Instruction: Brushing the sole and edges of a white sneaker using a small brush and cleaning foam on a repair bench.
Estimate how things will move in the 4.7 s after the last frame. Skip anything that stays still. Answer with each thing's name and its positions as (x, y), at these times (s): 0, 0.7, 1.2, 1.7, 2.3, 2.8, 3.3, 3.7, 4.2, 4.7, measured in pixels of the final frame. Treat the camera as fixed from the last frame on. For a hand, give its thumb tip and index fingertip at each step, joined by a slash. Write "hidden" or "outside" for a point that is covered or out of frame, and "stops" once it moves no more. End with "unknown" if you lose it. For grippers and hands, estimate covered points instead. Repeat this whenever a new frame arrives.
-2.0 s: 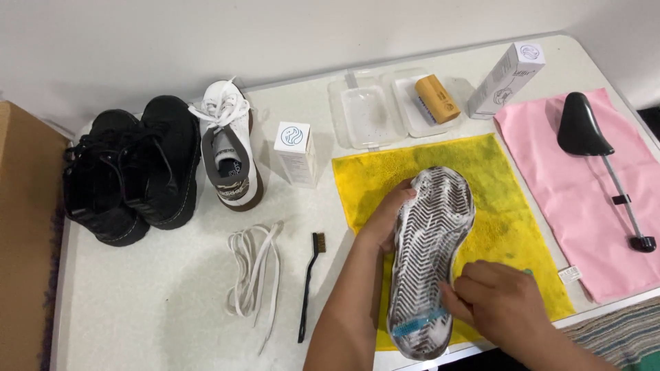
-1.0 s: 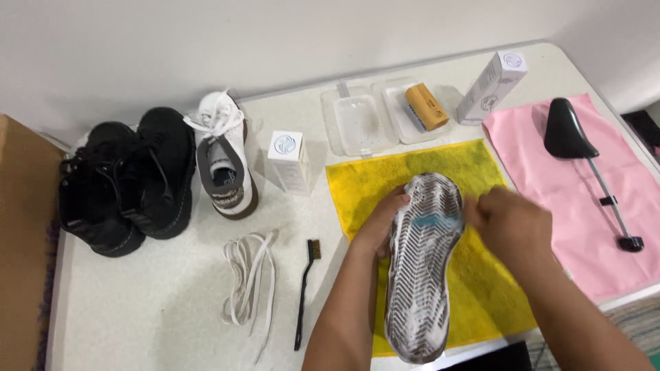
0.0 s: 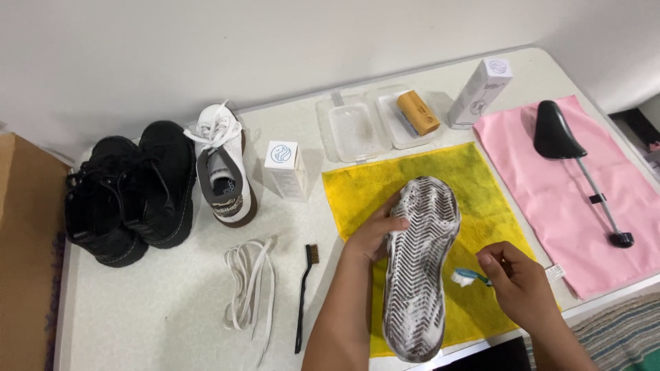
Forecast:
white sneaker with foamy brown sole: (419, 268) (406, 262) (409, 261) (408, 263) (407, 266) (405, 263) (407, 262) (406, 266) stops
blue toothbrush: (483, 278) (485, 300) (485, 294) (499, 205) (468, 210) (457, 179) (430, 232) (429, 242) (450, 172) (435, 181)
left hand: (408, 223)/(413, 191) (399, 206)/(404, 187) (387, 189)/(394, 189) (386, 190)/(395, 197) (397, 195)/(407, 187) (400, 193)/(407, 183) (407, 193)/(413, 182) (399, 197)/(406, 185) stops
right hand: (483, 257)/(481, 265) (486, 284)/(482, 304) (488, 280)/(488, 307) (506, 226)/(506, 226) (488, 210)/(475, 211) (454, 166)/(472, 175) (419, 205)/(442, 213) (421, 212)/(443, 221) (460, 150)/(476, 162) (443, 162)/(458, 169)

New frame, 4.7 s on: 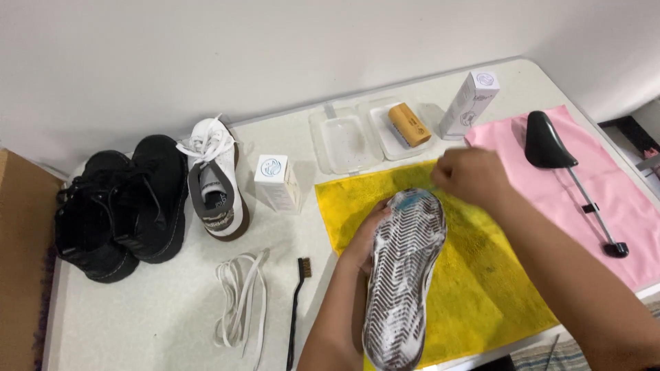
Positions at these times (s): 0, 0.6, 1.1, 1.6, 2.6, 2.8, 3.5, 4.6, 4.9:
blue toothbrush: (428, 190) (407, 253) (413, 248) (425, 261) (459, 245) (432, 322) (448, 281) (473, 239) (463, 216)
left hand: (396, 204)/(399, 193) (399, 190)/(401, 183) (397, 194)/(396, 185) (395, 206)/(407, 200) (392, 208)/(401, 198) (391, 207)/(402, 198) (392, 207)/(400, 194) (398, 205)/(402, 192) (398, 208)/(399, 194)
right hand: (435, 171)/(450, 177) (407, 222)/(424, 229) (421, 230)/(431, 226) (434, 237)/(449, 250) (471, 223)/(485, 247) (431, 285)/(455, 307) (462, 247)/(491, 277) (487, 215)/(504, 240) (478, 196)/(485, 219)

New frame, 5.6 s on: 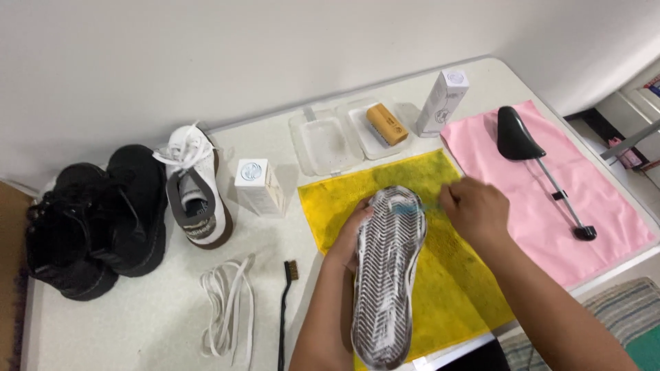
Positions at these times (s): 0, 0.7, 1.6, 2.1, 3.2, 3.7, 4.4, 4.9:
blue toothbrush: (431, 207) (422, 270) (418, 205) (421, 234) (411, 242) (423, 215) (440, 298) (444, 243)
right hand: (442, 189)/(457, 211) (433, 244)/(452, 262) (428, 185)/(436, 207) (436, 212)/(444, 228) (417, 210)/(442, 236) (441, 191)/(457, 216) (444, 264)/(466, 285) (462, 219)/(476, 247)

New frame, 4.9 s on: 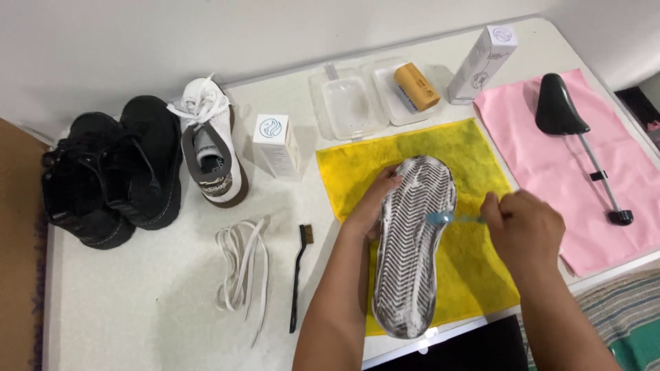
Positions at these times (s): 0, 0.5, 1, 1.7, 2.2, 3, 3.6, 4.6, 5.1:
blue toothbrush: (469, 218) (477, 196) (473, 177) (459, 199) (456, 209) (463, 170) (451, 171) (464, 172) (462, 175)
right hand: (493, 194)/(504, 224) (500, 174)/(514, 206) (494, 162)/(504, 181) (470, 175)/(487, 196) (475, 180)/(487, 206) (486, 145)/(495, 173) (482, 144)/(489, 173) (491, 148)/(496, 176) (485, 153)/(490, 179)

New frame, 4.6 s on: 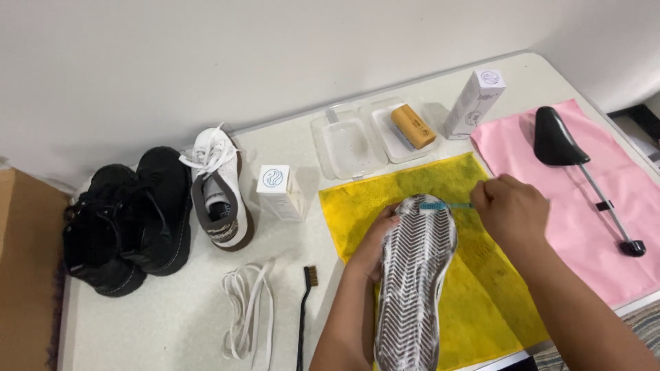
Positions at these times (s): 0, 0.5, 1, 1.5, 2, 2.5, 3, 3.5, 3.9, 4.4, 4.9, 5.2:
white sneaker with foamy brown sole: (414, 284) (413, 287) (405, 288) (400, 286) (403, 287) (410, 286) (415, 285) (416, 285) (413, 284) stops
blue toothbrush: (462, 206) (460, 209) (473, 217) (477, 270) (448, 304) (464, 254) (468, 213) (479, 219) (488, 264) (467, 285) (465, 283) (470, 279)
left hand: (399, 216)/(408, 205) (402, 218)/(411, 202) (394, 218)/(404, 203) (393, 218)/(399, 202) (393, 216)/(404, 203) (397, 217)/(407, 203) (402, 217)/(409, 203) (403, 215)/(408, 200) (396, 213)/(407, 204) (378, 217)/(411, 201) (398, 216)/(398, 202) (395, 210)/(400, 200)
right hand: (486, 182)/(494, 209) (480, 187)/(488, 212) (493, 196)/(508, 220) (492, 244)/(508, 272) (459, 272)/(481, 298) (480, 230)/(495, 255) (485, 188)/(504, 215) (489, 200)/(516, 234) (509, 254)/(481, 280) (477, 283)/(476, 299) (475, 283)/(474, 300) (479, 281)/(475, 292)

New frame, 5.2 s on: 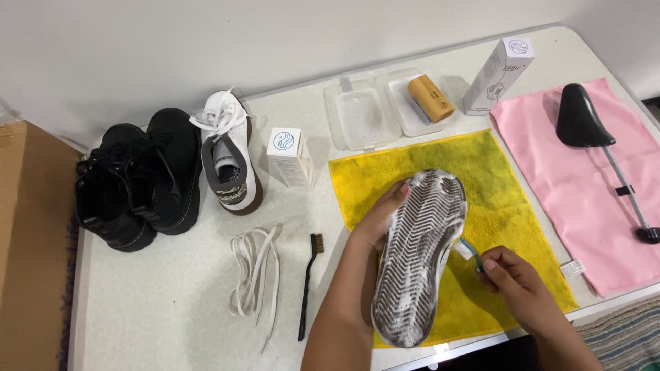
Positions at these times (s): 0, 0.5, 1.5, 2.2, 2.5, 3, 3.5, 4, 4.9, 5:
blue toothbrush: (477, 259) (487, 245) (444, 279) (458, 231) (456, 205) (456, 194) (480, 188) (449, 267) (473, 230) (478, 212)
left hand: (408, 184)/(413, 176) (406, 184)/(408, 177) (417, 189)/(427, 179) (416, 191)/(426, 184) stops
right hand: (487, 261)/(482, 271) (493, 254)/(487, 264) (454, 251)/(481, 268) (465, 209)/(491, 238) (472, 176)/(498, 201) (469, 169)/(492, 196) (505, 168)/(530, 195) (470, 240)/(494, 260) (494, 212)/(507, 230) (504, 191)/(524, 223)

